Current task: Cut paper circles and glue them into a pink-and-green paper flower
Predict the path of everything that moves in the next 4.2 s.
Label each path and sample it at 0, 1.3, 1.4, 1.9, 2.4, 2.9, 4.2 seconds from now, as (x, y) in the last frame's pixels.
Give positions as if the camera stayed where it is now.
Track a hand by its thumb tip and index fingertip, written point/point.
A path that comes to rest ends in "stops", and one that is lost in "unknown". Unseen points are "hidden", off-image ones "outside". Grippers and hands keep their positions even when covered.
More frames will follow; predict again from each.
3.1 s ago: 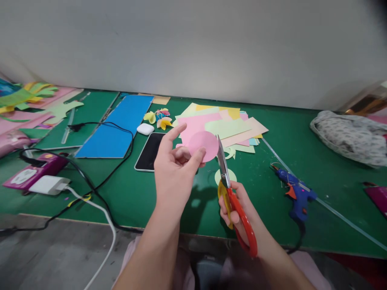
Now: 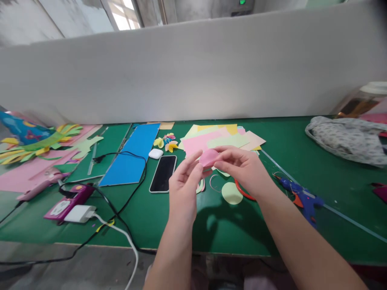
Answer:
pink paper circle: (209, 158) (197, 158) (198, 158) (196, 159) (204, 156) (202, 161) (194, 155)
left hand: (206, 163)/(202, 152) (197, 158)/(185, 150) (193, 159)/(180, 150) (193, 161)/(180, 152) (199, 161)/(193, 153) (191, 162)/(188, 154) (187, 161)/(177, 150)
right hand: (213, 164)/(212, 165) (206, 155)/(203, 135) (205, 161)/(202, 135) (203, 158)/(197, 141) (215, 149)/(209, 147) (213, 163)/(199, 165) (204, 163)/(200, 164)

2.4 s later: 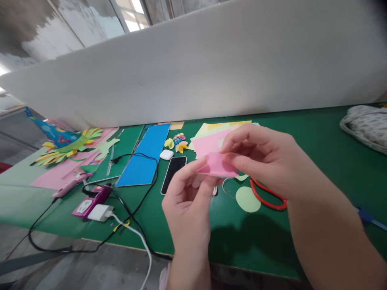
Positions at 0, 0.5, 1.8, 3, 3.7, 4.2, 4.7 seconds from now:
pink paper circle: (216, 165) (215, 170) (205, 164) (210, 175) (203, 174) (216, 176) (208, 168)
left hand: (211, 171)/(203, 161) (202, 170)/(198, 161) (196, 170)/(185, 157) (202, 174)/(192, 161) (204, 172)/(185, 158) (216, 173)/(192, 154) (214, 169)/(190, 150)
right hand: (230, 156)/(223, 155) (228, 172)/(211, 176) (216, 174)/(212, 174) (209, 177)/(212, 163) (208, 173)/(212, 178) (223, 165)/(223, 174) (219, 166)/(218, 176)

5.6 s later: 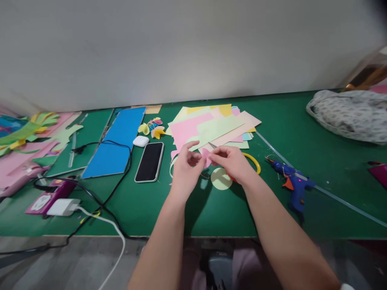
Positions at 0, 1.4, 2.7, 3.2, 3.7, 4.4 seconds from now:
left hand: (207, 157)/(199, 143) (203, 156)/(193, 141) (205, 157)/(200, 149) (207, 156)/(204, 154) (210, 156)/(205, 151) (204, 152)/(197, 147)
right hand: (208, 156)/(209, 159) (206, 153)/(206, 155) (206, 155)/(206, 157) (209, 154)/(207, 152) (208, 153)/(206, 151) (204, 153)/(206, 149)

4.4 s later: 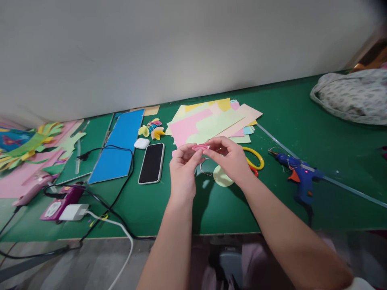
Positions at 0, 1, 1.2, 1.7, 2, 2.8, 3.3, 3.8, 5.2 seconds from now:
pink paper circle: (201, 148) (204, 148) (205, 150) (207, 150) (207, 151) (208, 153) (210, 153) (211, 152) (207, 153)
left hand: (203, 150)/(196, 145) (202, 155)/(207, 152) (202, 156)/(211, 154) (205, 153)/(201, 145) (205, 154)/(202, 148) (206, 154)/(204, 148) (206, 156)/(204, 149) (203, 155)/(201, 151) (204, 154)/(201, 148)
right hand: (203, 151)/(205, 146) (208, 147)/(210, 150) (209, 149)/(211, 151) (212, 150)/(213, 153) (210, 151)/(209, 153) stops

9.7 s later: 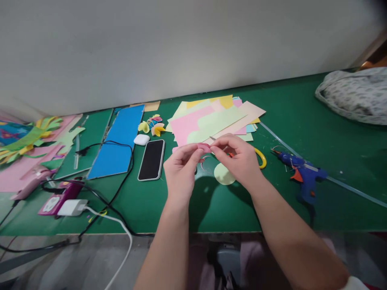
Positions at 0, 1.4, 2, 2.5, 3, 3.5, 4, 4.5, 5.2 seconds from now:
left hand: (203, 149)/(202, 147) (205, 152)/(204, 151) (205, 151)/(204, 150) (204, 150)/(202, 151) (206, 150)/(205, 150) (207, 152)/(207, 152) (204, 154)/(206, 156) (204, 156)/(206, 157) (205, 158)/(207, 158)

